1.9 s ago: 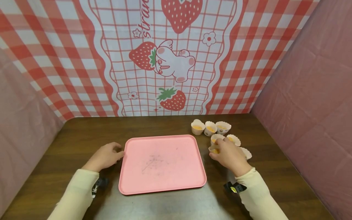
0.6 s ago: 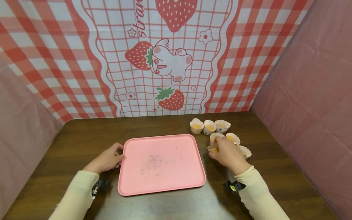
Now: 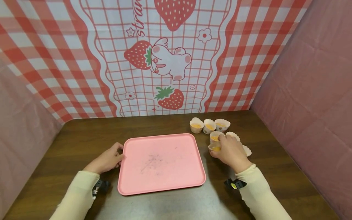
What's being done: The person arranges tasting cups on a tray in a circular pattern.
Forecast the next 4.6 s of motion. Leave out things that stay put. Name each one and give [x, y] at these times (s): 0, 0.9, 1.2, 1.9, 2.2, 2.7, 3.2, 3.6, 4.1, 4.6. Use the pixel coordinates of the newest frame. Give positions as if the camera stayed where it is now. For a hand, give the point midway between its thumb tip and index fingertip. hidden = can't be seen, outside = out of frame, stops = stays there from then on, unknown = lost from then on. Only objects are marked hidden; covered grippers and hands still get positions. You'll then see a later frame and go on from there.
boat-shaped paper cup with yellow filling: [215, 149] [210, 150] [209, 150] [208, 150] [208, 150] [204, 147] [186, 143] [183, 145] stops
right hand: [218, 145] [212, 149] [209, 148] [207, 148] [206, 148] [203, 145] [185, 143] [182, 144] stops

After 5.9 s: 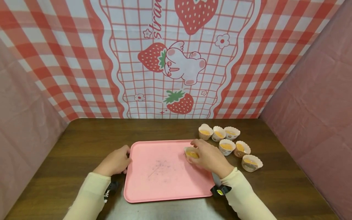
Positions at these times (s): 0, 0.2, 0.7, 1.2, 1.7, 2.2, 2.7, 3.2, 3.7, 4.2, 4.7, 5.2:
right hand: [193, 151] [196, 148] [198, 147] [197, 147] [197, 148] [197, 149] [198, 148] [199, 149] [203, 145] [213, 143] [221, 144] [223, 145]

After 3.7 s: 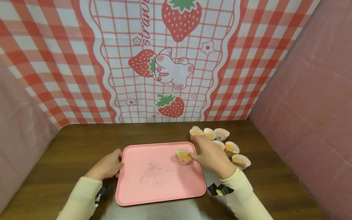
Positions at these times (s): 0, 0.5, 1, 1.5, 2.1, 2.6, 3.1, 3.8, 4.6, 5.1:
round patterned paper cup with yellow filling: [219, 146] [218, 147] [216, 147] [215, 148] [211, 153] [207, 156] [206, 155] stops
right hand: [193, 145] [203, 143] [210, 144] [213, 145] [211, 151] [207, 149] [206, 151] stops

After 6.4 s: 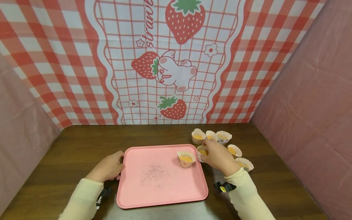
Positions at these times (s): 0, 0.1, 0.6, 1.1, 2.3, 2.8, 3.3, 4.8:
round patterned paper cup with yellow filling: [203, 153] [203, 153] [203, 153] [202, 153] [200, 151] [198, 151] [194, 159] [188, 171]
right hand: [203, 150] [203, 149] [203, 150] [202, 149] [200, 149] [198, 150] [193, 158] [190, 171]

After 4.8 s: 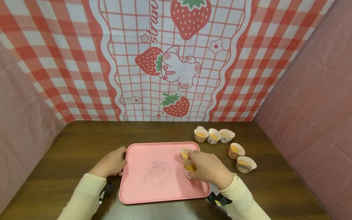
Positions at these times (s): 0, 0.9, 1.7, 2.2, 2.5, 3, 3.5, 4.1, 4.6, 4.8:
right hand: [193, 168] [191, 163] [197, 153] [198, 149] [199, 149] [200, 150] [198, 148] [201, 145] [203, 140] [204, 138]

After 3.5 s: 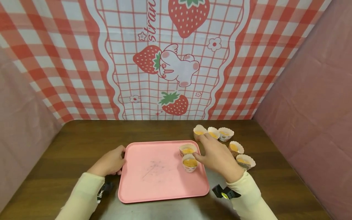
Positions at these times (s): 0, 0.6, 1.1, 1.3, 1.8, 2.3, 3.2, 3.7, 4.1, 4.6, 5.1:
right hand: [197, 146] [200, 144] [202, 139] [203, 137] [202, 136] [204, 134] [201, 127] [199, 128] [198, 129] [199, 132] [199, 135]

